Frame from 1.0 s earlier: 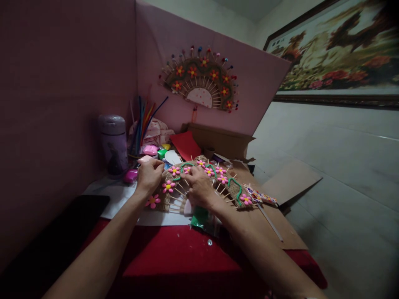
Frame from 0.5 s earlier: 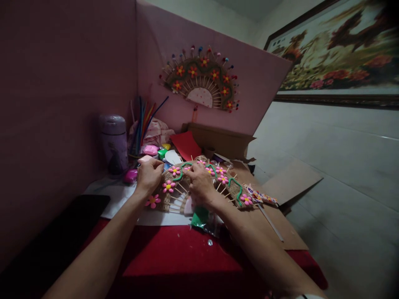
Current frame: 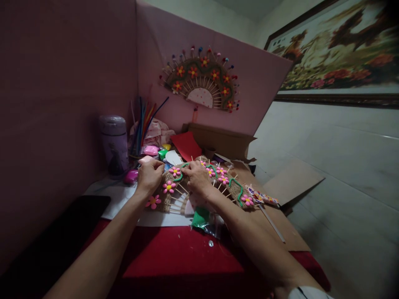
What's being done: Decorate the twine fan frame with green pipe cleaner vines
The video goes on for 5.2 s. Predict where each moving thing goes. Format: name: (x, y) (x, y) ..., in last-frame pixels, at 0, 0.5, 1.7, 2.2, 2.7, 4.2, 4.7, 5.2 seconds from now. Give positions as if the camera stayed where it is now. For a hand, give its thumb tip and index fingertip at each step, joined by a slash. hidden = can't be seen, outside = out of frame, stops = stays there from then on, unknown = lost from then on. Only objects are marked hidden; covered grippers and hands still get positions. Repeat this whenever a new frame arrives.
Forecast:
left hand: (163, 165)/(165, 166) (163, 165)/(165, 166) (163, 166)/(166, 166) (164, 166)/(166, 166) (164, 166)/(166, 167) (174, 159)/(173, 162) (133, 143)/(133, 142) (177, 168)/(180, 169)
right hand: (187, 175)/(181, 172) (188, 171)/(183, 169) (190, 168)/(185, 166) (189, 169)/(182, 166) (213, 158)/(210, 153) (251, 183)/(247, 193) (252, 183)/(248, 191) (246, 182)/(247, 187)

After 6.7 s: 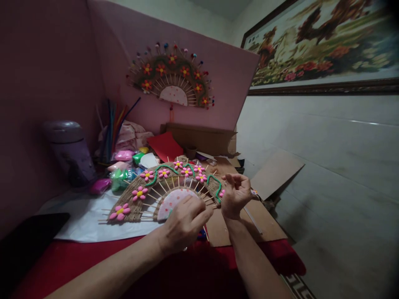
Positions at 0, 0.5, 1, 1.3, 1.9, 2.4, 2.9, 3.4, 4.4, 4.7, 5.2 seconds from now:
clear plastic bag of green clay: (180, 225) (180, 225) (180, 225) (180, 225) (180, 225) (180, 225) (180, 225) (180, 225) (190, 195) (181, 182) (181, 186)
left hand: (206, 215)/(216, 212) (199, 212)/(206, 214) (175, 175)/(180, 172) (174, 176)/(179, 175) (185, 183)/(184, 188) (208, 216)/(198, 221) (203, 211)/(206, 212) (178, 179)/(181, 178) (194, 202)/(200, 189) (188, 187)/(188, 184) (186, 188)/(186, 185)
right hand: (228, 173)/(231, 178) (223, 174)/(225, 177) (232, 173)/(226, 175) (231, 173)/(226, 176) (232, 170)/(233, 176) (223, 173)/(219, 181) (217, 175)/(213, 174) (205, 181)/(206, 191) (193, 190)/(196, 190) (205, 178)/(202, 180) (195, 188)/(194, 186)

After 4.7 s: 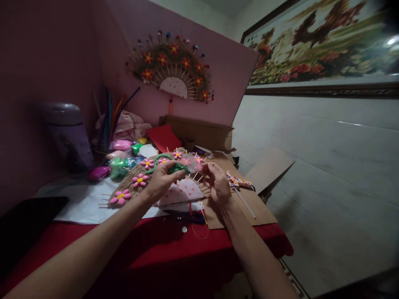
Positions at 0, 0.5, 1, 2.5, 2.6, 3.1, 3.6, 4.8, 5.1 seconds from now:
clear plastic bag of green clay: (181, 169) (181, 173) (181, 174) (184, 176) stops
right hand: (205, 165)/(201, 168) (195, 174)/(194, 172) (191, 175)/(193, 174) (187, 181)/(188, 177) (187, 180)/(188, 176) (185, 183)/(186, 173) (185, 183)/(187, 171) (195, 175)/(191, 173) (194, 177)/(192, 172)

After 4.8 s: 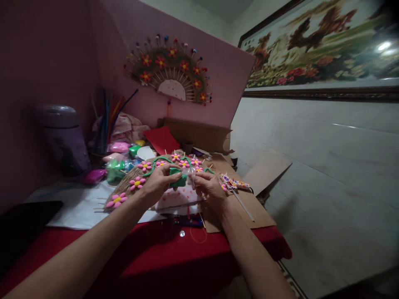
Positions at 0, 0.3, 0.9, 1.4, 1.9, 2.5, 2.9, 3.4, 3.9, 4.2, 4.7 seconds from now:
left hand: (184, 175)/(181, 170) (187, 177)/(185, 177) (188, 179)/(184, 177) (184, 180)/(179, 180) (185, 176)/(180, 176) (183, 176)/(179, 175) (182, 174)/(177, 174) (181, 173)/(176, 171) (189, 182)/(183, 180) (184, 177)/(179, 175) (184, 176)/(178, 175)
right hand: (193, 178)/(189, 176) (192, 180)/(190, 174) (189, 182)/(186, 175) (184, 184)/(184, 176) (194, 173)/(193, 175) (209, 166)/(212, 166) (195, 172)/(196, 171) (205, 167)/(207, 165) (207, 166)/(207, 165) (203, 168)/(200, 173) (196, 176)/(195, 173)

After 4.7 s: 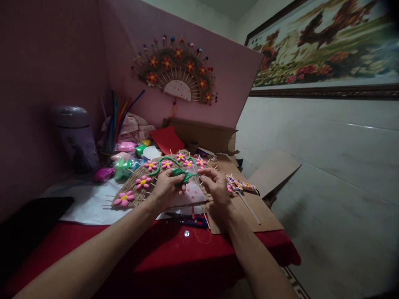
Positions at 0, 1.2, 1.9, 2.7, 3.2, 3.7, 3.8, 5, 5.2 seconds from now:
clear plastic bag of green clay: (183, 175) (184, 176) (180, 173) (181, 174) (182, 174) (183, 173) (183, 173) (187, 178) (191, 177)
small piece of green clay: hidden hidden (211, 172) (211, 175) (212, 176) (207, 181) (207, 180) hidden hidden
left hand: (189, 176)/(183, 175) (190, 177)/(184, 176) (184, 173)/(180, 173) (185, 174)/(181, 173) (186, 174)/(181, 174) (189, 175)/(185, 174) (189, 174)/(184, 174) (193, 180)/(187, 180) (195, 179)/(193, 181)
right hand: (201, 176)/(200, 173) (193, 180)/(194, 176) (210, 168)/(212, 171) (206, 179)/(209, 168) (210, 168)/(210, 173) (194, 176)/(197, 182) (194, 176)/(198, 182) (199, 173)/(201, 179) (203, 169)/(204, 177)

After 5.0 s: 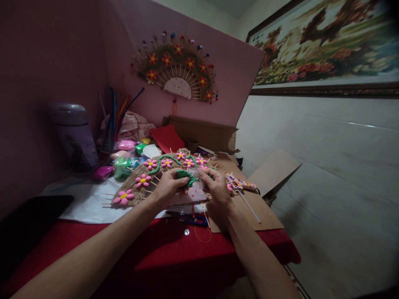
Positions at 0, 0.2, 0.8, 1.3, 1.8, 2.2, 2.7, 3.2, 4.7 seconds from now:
clear plastic bag of green clay: (187, 176) (192, 176) (155, 151) stops
left hand: (193, 178)/(187, 178) (195, 177)/(193, 179) (194, 169)/(191, 167) (194, 172)/(190, 180) (193, 170)/(191, 174) (192, 170)/(195, 171) (197, 178)/(199, 177) (194, 177)/(197, 175) (201, 179)/(195, 187)
right hand: (199, 172)/(202, 178) (204, 167)/(205, 176) (212, 163)/(201, 165) (210, 166)/(196, 162) (198, 176)/(193, 163) (205, 172)/(201, 166) (200, 182)/(197, 168) (199, 177)/(197, 166) (199, 178)/(204, 172)

